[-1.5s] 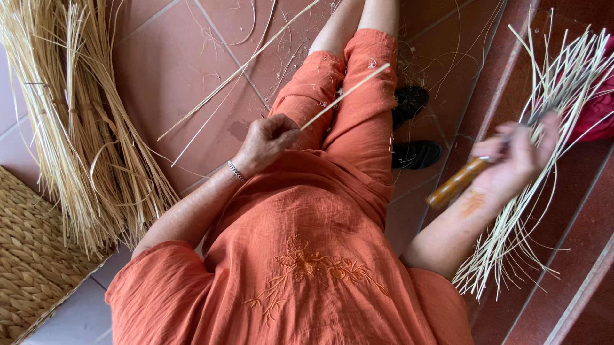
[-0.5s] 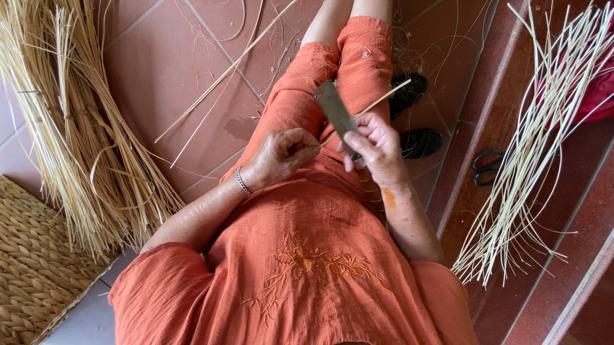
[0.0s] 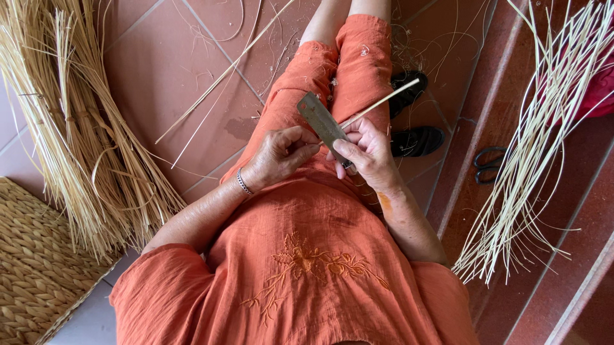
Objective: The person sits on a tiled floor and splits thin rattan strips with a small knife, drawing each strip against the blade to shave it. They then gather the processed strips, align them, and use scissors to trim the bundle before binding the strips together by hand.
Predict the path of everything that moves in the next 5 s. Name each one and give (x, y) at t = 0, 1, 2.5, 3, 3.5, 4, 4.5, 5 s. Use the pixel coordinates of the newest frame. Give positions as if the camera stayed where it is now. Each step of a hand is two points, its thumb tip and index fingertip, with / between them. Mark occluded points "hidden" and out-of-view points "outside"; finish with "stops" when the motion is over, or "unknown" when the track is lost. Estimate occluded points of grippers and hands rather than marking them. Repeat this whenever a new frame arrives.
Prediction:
knife with wooden handle: (340, 149) (380, 126) (334, 151) (368, 133) (399, 116) (439, 113) (413, 126) (397, 111)
thin rattan strip: (328, 137) (314, 153) (341, 123) (322, 135) (298, 147) (203, 102) (271, 21) (286, 9)
thin rattan strip: (232, 66) (232, 66) (232, 66) (232, 66) (232, 66) (232, 66) (258, 15) (261, 39)
left hand: (316, 150)/(312, 146) (305, 161)/(303, 158) (301, 152)/(309, 144) (288, 156)/(296, 151) (274, 161)/(282, 154) (219, 72)/(216, 68) (278, 15)/(277, 15) (293, 10)/(296, 17)
right hand: (338, 140)/(339, 135) (384, 108)/(387, 104) (331, 140)/(327, 130) (364, 120)/(364, 115) (406, 102)/(406, 98) (454, 90)/(451, 71) (422, 105)/(413, 90) (401, 89)/(392, 75)

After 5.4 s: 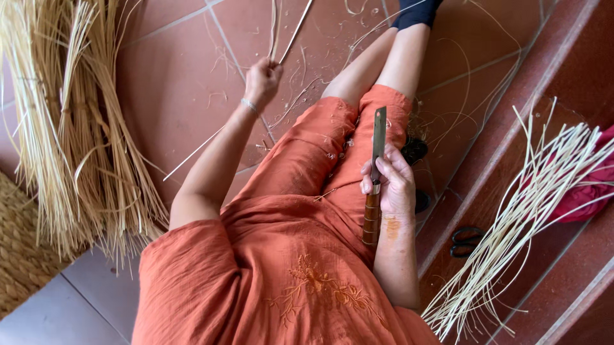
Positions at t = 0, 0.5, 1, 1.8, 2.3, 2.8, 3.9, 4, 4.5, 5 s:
knife with wooden handle: (375, 178) (374, 185) (359, 180) (435, 201) (352, 203) (345, 194) (332, 161) (338, 162) (358, 200) (320, 194)
thin rattan strip: (272, 43) (269, 46) (301, 80) (278, 128) (325, 140) (137, 101) hidden hidden hidden hidden
thin rattan strip: (274, 38) (272, 31) (306, 76) (296, 156) (350, 161) (171, 180) hidden hidden hidden hidden
thin rattan strip: (269, 76) (265, 79) (350, 82) (382, 156) (401, 150) (370, 156) (377, 142) (383, 143) (389, 158) (353, 158)
left hand: (285, 65)/(281, 67) (266, 72)/(265, 68) (286, 115)/(287, 119) (268, 163)/(266, 165) (302, 170)/(314, 163) (216, 77)/(212, 52) (468, 257)/(493, 293) (439, 241)/(471, 263) (318, 165)/(320, 158) (276, 177)/(276, 171)
right hand: (382, 159)/(378, 142) (380, 163)/(375, 146) (365, 161)/(357, 137) (446, 201)/(450, 154) (357, 187)/(358, 159) (349, 179)/(350, 157) (334, 166)/(331, 149) (343, 167)/(342, 148) (361, 193)/(362, 166) (319, 185)/(317, 170)

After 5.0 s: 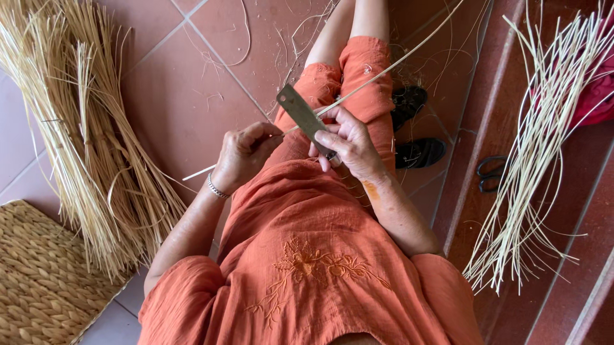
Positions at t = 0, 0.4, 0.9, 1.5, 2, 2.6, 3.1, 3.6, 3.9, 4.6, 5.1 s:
knife with wooden handle: (323, 142) (328, 142) (357, 127) (326, 147) (365, 125) (411, 104) (469, 95) (377, 145) (383, 152) (362, 159) (391, 166)
thin rattan strip: (345, 98) (339, 101) (345, 102) (329, 113) (330, 111) (284, 121) (146, 89) (86, 65) (188, 84) (236, 88) (243, 106)
left hand: (279, 138)/(277, 133) (279, 144)/(278, 140) (259, 149)/(261, 147) (297, 138)/(298, 134) (261, 151)/(261, 150) (208, 153)/(210, 152) (143, 115)/(141, 120) (96, 57)/(92, 58) (166, 80)/(166, 82) (312, 119)/(307, 101) (353, 127)/(349, 125)
right hand: (320, 132)/(314, 120) (326, 127)/(322, 119) (355, 111)/(356, 99) (323, 134)/(321, 123) (362, 108)/(364, 97) (413, 86)/(416, 72) (482, 70)/(482, 57) (383, 126)/(369, 94) (382, 143)/(383, 91) (369, 154)/(350, 108) (418, 149)/(375, 135)

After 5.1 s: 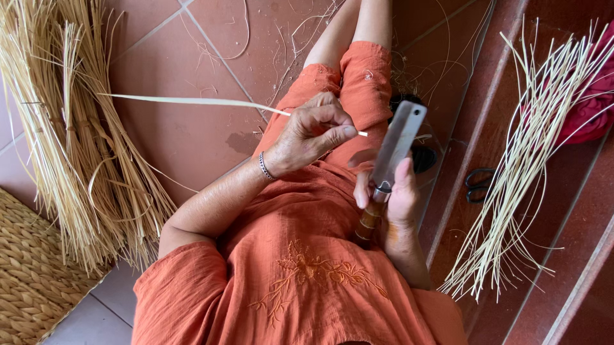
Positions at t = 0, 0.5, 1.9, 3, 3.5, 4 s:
knife with wooden handle: (386, 174) (380, 169) (388, 148) (374, 170) (386, 185) (382, 191)
thin rattan strip: (240, 103) (246, 113) (189, 24) (243, 108) (257, 98) (260, 92)
left hand: (350, 133)/(346, 131) (355, 135)/(354, 116) (48, 17)/(58, 20) (358, 132)/(357, 114) (365, 152)/(367, 142) (362, 161)/(365, 153)
right hand: (413, 160)/(371, 142) (401, 161)/(375, 126) (410, 138)/(387, 101) (393, 161)/(367, 125) (407, 179)/(378, 140) (403, 189)/(370, 154)

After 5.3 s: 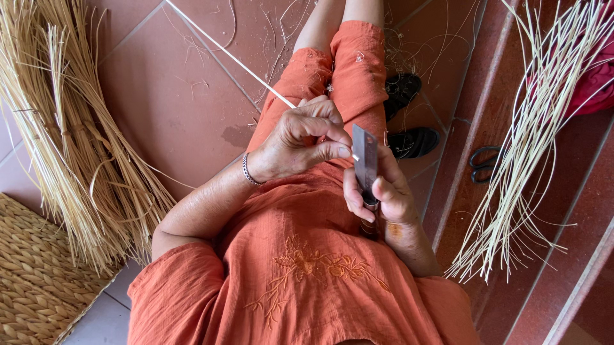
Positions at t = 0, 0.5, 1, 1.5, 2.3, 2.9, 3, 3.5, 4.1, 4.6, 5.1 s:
knife with wooden handle: (367, 184) (376, 180) (370, 181) (392, 175) (398, 164) (397, 166) (381, 168) (375, 173) (381, 172) (380, 164) (346, 138)
thin rattan strip: (261, 81) (267, 95) (268, 113) (286, 124) (292, 120) (337, 125) (298, 118) (330, 133) (306, 122) (332, 83) (345, 82)
left hand: (348, 158)/(350, 148) (332, 139)/(335, 131) (335, 151)/(335, 148) (336, 140)/(338, 133) (347, 134)/(343, 127) (317, 124)/(320, 118) (321, 129)/(324, 123) (323, 136)/(326, 133) (323, 133)/(329, 129) (345, 99)/(349, 83) (337, 135)/(339, 106)
right hand: (382, 182)/(360, 149) (394, 181)/(367, 139) (383, 179)/(346, 145) (415, 167)/(377, 132) (421, 152)/(381, 115) (418, 155)/(382, 122) (403, 157)/(366, 126) (389, 164)/(352, 136) (402, 162)/(362, 124) (400, 147)/(363, 118) (345, 122)/(351, 86)

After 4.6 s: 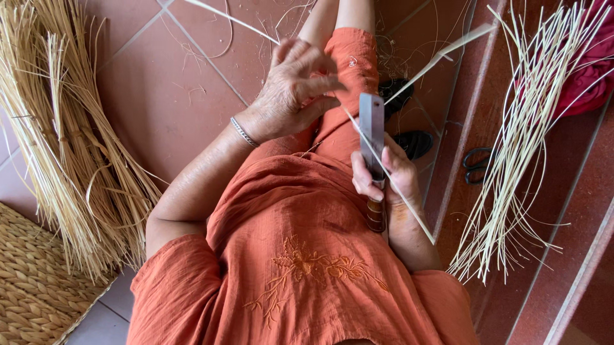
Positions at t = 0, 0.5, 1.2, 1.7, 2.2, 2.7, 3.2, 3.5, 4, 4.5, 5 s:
knife with wooden handle: (374, 163) (340, 139) (302, 157) (310, 154) (320, 132) (330, 113) (346, 103) (359, 92) (327, 120) (342, 113) (365, 97)
thin rattan strip: (326, 84) (339, 84) (315, 104) (313, 110) (318, 98) (321, 95) (329, 86) (335, 82) (311, 107) (306, 114) (311, 109)
left hand: (339, 100)/(342, 84) (332, 135)/(333, 107) (275, 154)/(276, 151) (274, 166)/(275, 161) (257, 181)/(258, 176) (236, 179)/(235, 175) (223, 178)/(223, 173) (214, 174)/(213, 171) (288, 127)/(291, 124) (283, 132)/(282, 130) (261, 144)/(261, 144)
right hand: (393, 146)/(357, 118) (339, 122)/(344, 88) (295, 153)/(296, 133) (299, 146)/(300, 132) (309, 121)/(314, 107) (319, 102)/(327, 90) (335, 86)/(345, 75) (350, 75)/(360, 65) (315, 109)/(325, 100) (337, 100)/(344, 90) (359, 84)/(366, 72)

